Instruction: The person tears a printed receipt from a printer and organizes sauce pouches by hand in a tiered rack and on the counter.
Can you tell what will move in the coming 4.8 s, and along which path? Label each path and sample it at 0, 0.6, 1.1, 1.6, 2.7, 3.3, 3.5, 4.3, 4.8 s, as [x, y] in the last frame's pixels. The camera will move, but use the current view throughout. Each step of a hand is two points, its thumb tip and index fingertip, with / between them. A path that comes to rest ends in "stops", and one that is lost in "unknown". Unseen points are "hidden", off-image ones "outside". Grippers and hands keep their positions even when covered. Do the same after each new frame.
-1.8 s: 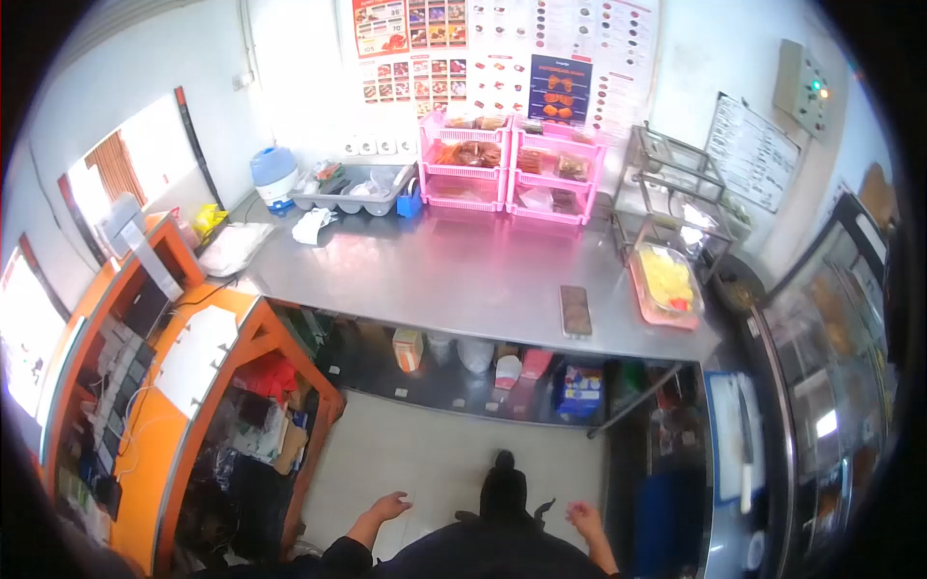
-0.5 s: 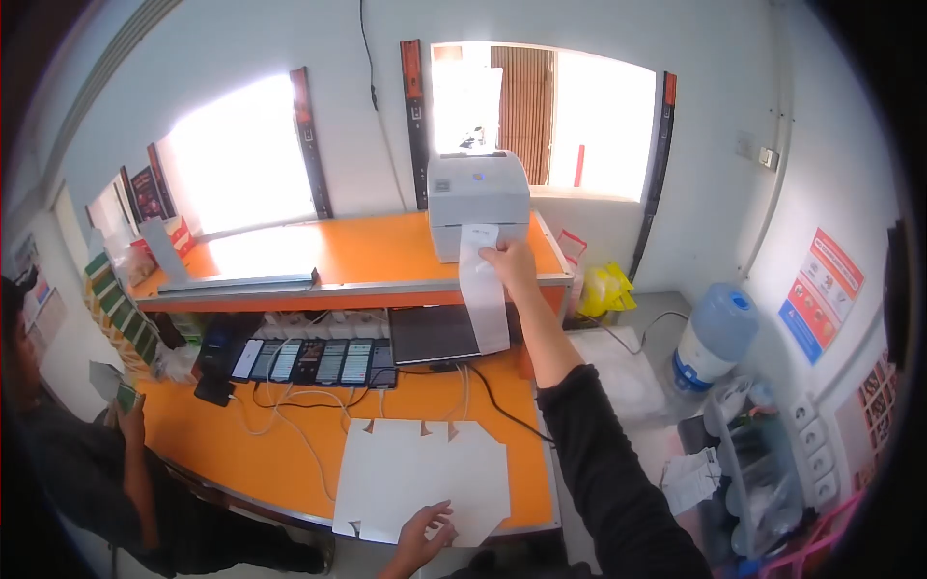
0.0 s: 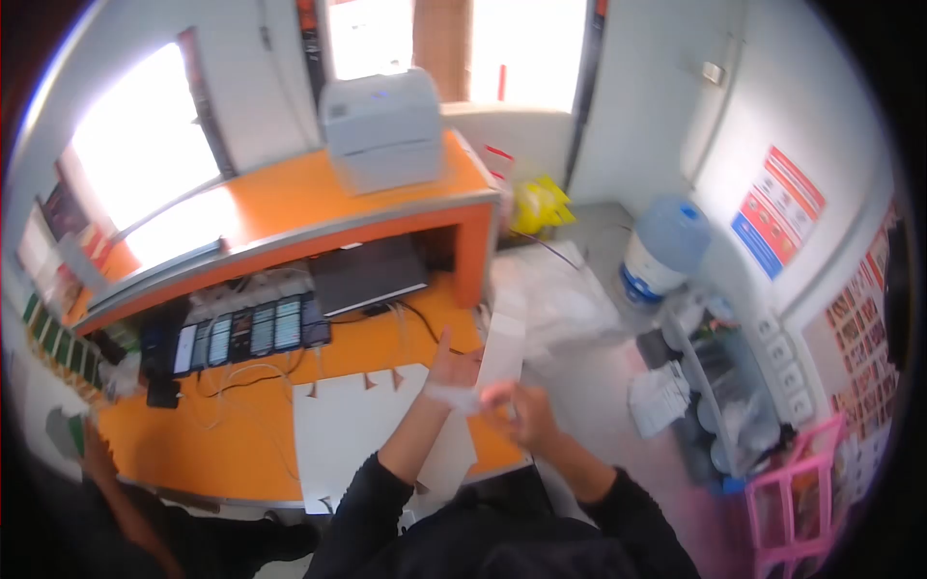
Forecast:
long white printed receipt: [497, 362] [686, 430] [754, 370] [752, 356] [712, 390] hidden hidden hidden hidden
stack of paper receipts: [658, 398] [658, 398] [669, 375] [659, 381] [657, 391] [668, 395] [680, 396] [667, 405] [667, 405]
left hand: [453, 329]/[504, 342] [635, 436]/[636, 434] [694, 376]/[688, 382] [696, 370]/[692, 379] [657, 403]/[653, 393] [662, 410]/[667, 386] [670, 401]/[671, 371] [621, 543]/[614, 504] [619, 543]/[614, 510]
right hand: [482, 408]/[489, 397] [656, 434]/[661, 424] [706, 389]/[705, 390] [705, 376]/[702, 379] [665, 414]/[675, 420] [668, 417]/[688, 399] [679, 437]/[697, 426] outside outside

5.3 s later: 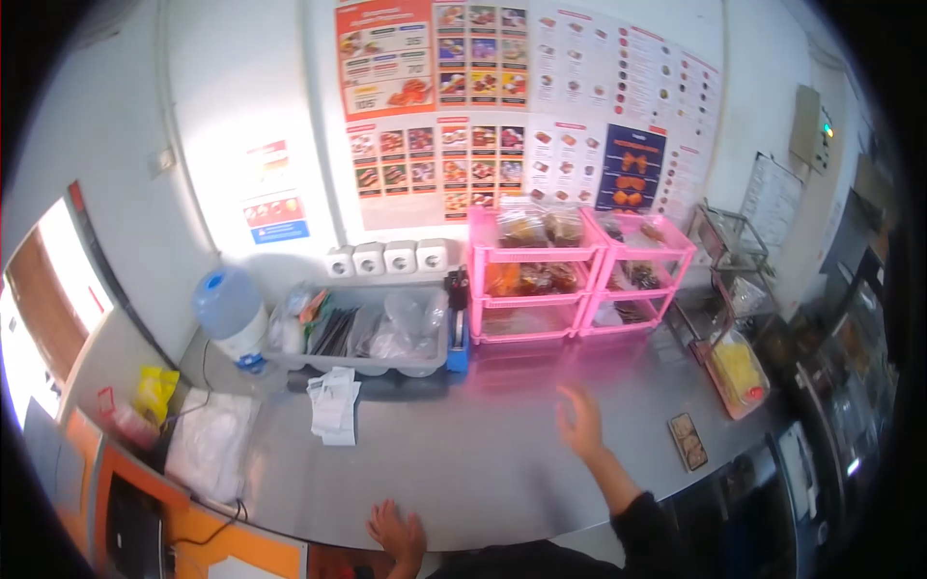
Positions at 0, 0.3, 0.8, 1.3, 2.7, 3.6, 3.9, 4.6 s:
reddish sauce pouch: hidden hidden hidden hidden [488, 211] [490, 212] [519, 216] [490, 212]
left hand: [415, 517]/[391, 504] [420, 518]/[394, 505] [425, 512]/[395, 501] [424, 505]/[393, 495] [480, 198]/[479, 195] [517, 229]/[516, 221] [522, 202]/[519, 199] [479, 203]/[472, 200]
right hand: [559, 408]/[563, 393] [546, 252]/[543, 250] [520, 226]/[520, 214] [563, 197]/[566, 196] [510, 218]/[509, 216] [579, 195]/[576, 196] [523, 203]/[519, 188] [559, 174]/[554, 170]

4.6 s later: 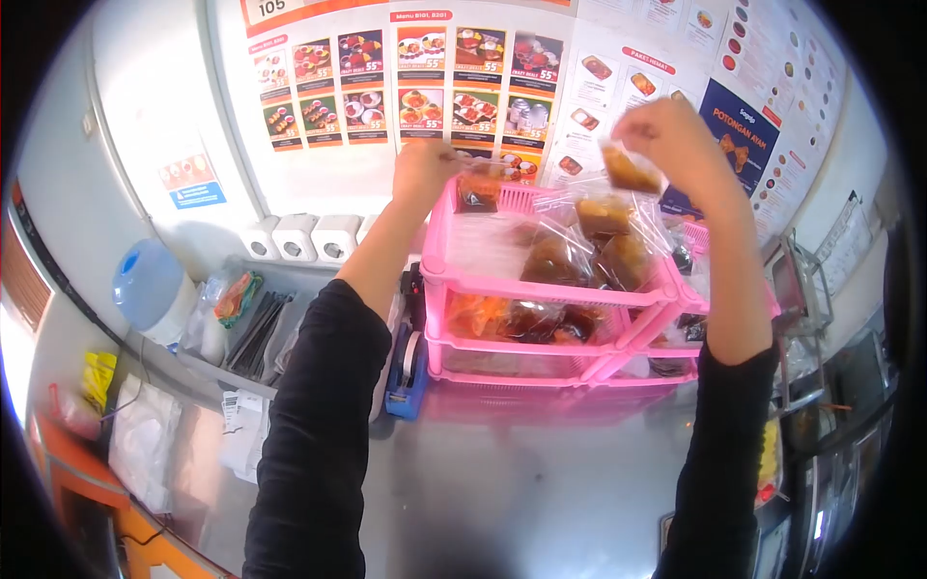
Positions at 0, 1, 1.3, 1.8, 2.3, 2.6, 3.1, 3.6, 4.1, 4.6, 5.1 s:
brown sauce pouch: [632, 164] [476, 199] [473, 202] hidden hidden hidden hidden hidden hidden hidden hidden
amber sauce pouch: hidden hidden [513, 186] [476, 202] [463, 200] hidden hidden hidden hidden hidden hidden
brown sauce pouch: hidden hidden hidden hidden [494, 221] [474, 210] [474, 207] hidden hidden hidden hidden
brown sauce pouch: hidden hidden hidden hidden hidden hidden [530, 229] [474, 223] [475, 216] hidden hidden
brown sauce pouch: hidden hidden hidden hidden hidden hidden hidden [550, 259] [550, 259] [473, 240] [473, 227]
left hand: [462, 168]/[451, 160] [461, 167]/[451, 162] [463, 167]/[456, 164] [451, 174]/[446, 164] [450, 170]/[447, 163] [451, 155]/[453, 155] [460, 181]/[449, 173] [456, 169]/[450, 164] [458, 193]/[448, 181] [446, 189]/[446, 178] [464, 195]/[457, 184]
right hand: [627, 143]/[618, 131] [545, 200]/[528, 194] [520, 148]/[513, 148] [486, 144]/[486, 141] [520, 188]/[519, 185] [483, 169]/[482, 171] [529, 220]/[524, 211] [480, 200]/[482, 189] [562, 242]/[559, 235] [462, 225]/[460, 200] [486, 194]/[489, 179]

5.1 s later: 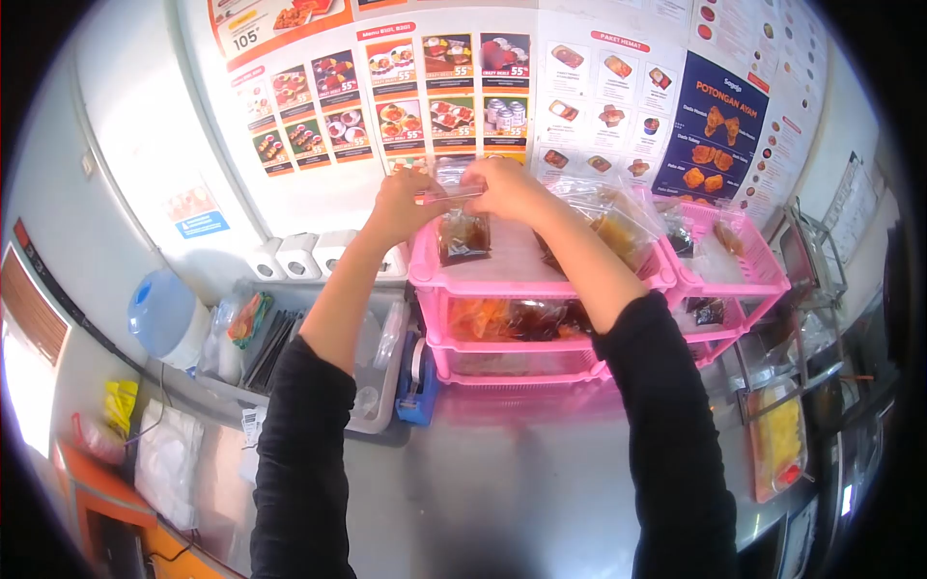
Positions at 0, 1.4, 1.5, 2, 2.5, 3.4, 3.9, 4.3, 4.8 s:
brown sauce pouch: hidden hidden hidden [615, 244] [466, 246] [463, 245] hidden hidden hidden
brown sauce pouch: hidden hidden hidden hidden hidden [594, 200] [462, 250] [465, 248] hidden
brown sauce pouch: hidden hidden hidden hidden hidden [607, 252] [607, 252] [605, 252] [490, 240]
left hand: [449, 201]/[443, 191] [444, 194]/[433, 194] [443, 199]/[431, 197] [444, 199]/[432, 197] [440, 198]/[434, 193] [436, 218]/[428, 213] [434, 207]/[432, 203] [442, 228]/[437, 215] [442, 225]/[438, 214]
right hand: [470, 197]/[472, 182] [460, 202]/[459, 186] [510, 179]/[515, 166] [639, 229]/[642, 212] [477, 225]/[469, 215] [598, 179]/[598, 171] [455, 232]/[450, 216] [614, 237]/[615, 217] [499, 214]/[506, 208]

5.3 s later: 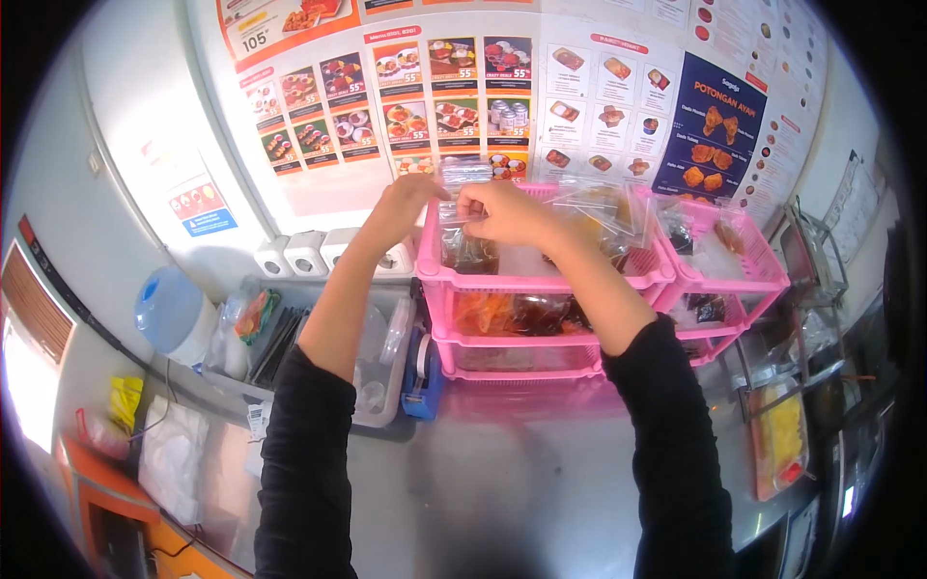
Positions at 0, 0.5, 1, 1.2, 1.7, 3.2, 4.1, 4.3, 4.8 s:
bunch of sauce pouches: hidden [579, 251] [580, 242] [589, 224] [570, 473] [617, 448] stops
left hand: [442, 207]/[443, 202] [442, 218]/[438, 193] [448, 442]/[451, 406] [380, 495]/[371, 472] [437, 559]/[426, 541] [454, 560]/[432, 542] [567, 206]/[561, 193] [581, 193]/[577, 188] [581, 179]/[578, 164]
right hand: [466, 234]/[461, 209] [533, 196]/[539, 180] [580, 230]/[588, 201] [586, 201]/[589, 176] [562, 480]/[562, 465] [645, 354]/[641, 348] [646, 212]/[645, 212] [621, 188]/[617, 186] [614, 177]/[609, 167]

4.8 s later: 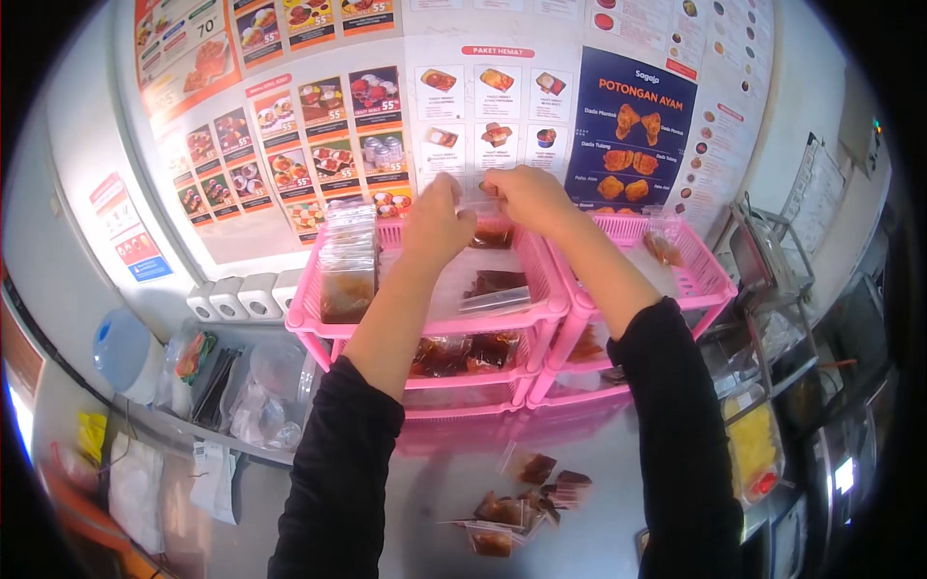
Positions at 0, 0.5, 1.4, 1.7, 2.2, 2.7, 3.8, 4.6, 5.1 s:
dark red sauce pouch: hidden hidden [497, 290] [497, 290] [497, 290] [497, 290] [497, 290] [491, 295] [498, 243]
left hand: [462, 209]/[460, 193] [456, 221]/[458, 207] [460, 200]/[457, 205] [473, 214]/[464, 202] [470, 214]/[464, 199] [484, 207]/[482, 200] [476, 216]/[463, 200] [470, 211]/[468, 212] [470, 209]/[471, 208]
right hand: [504, 201]/[498, 191] [507, 267]/[498, 253] [505, 189]/[505, 193] [499, 200]/[500, 202] [516, 203]/[508, 200] [510, 195]/[511, 191] [512, 198]/[512, 195] [518, 304]/[514, 295] [505, 219]/[502, 210]

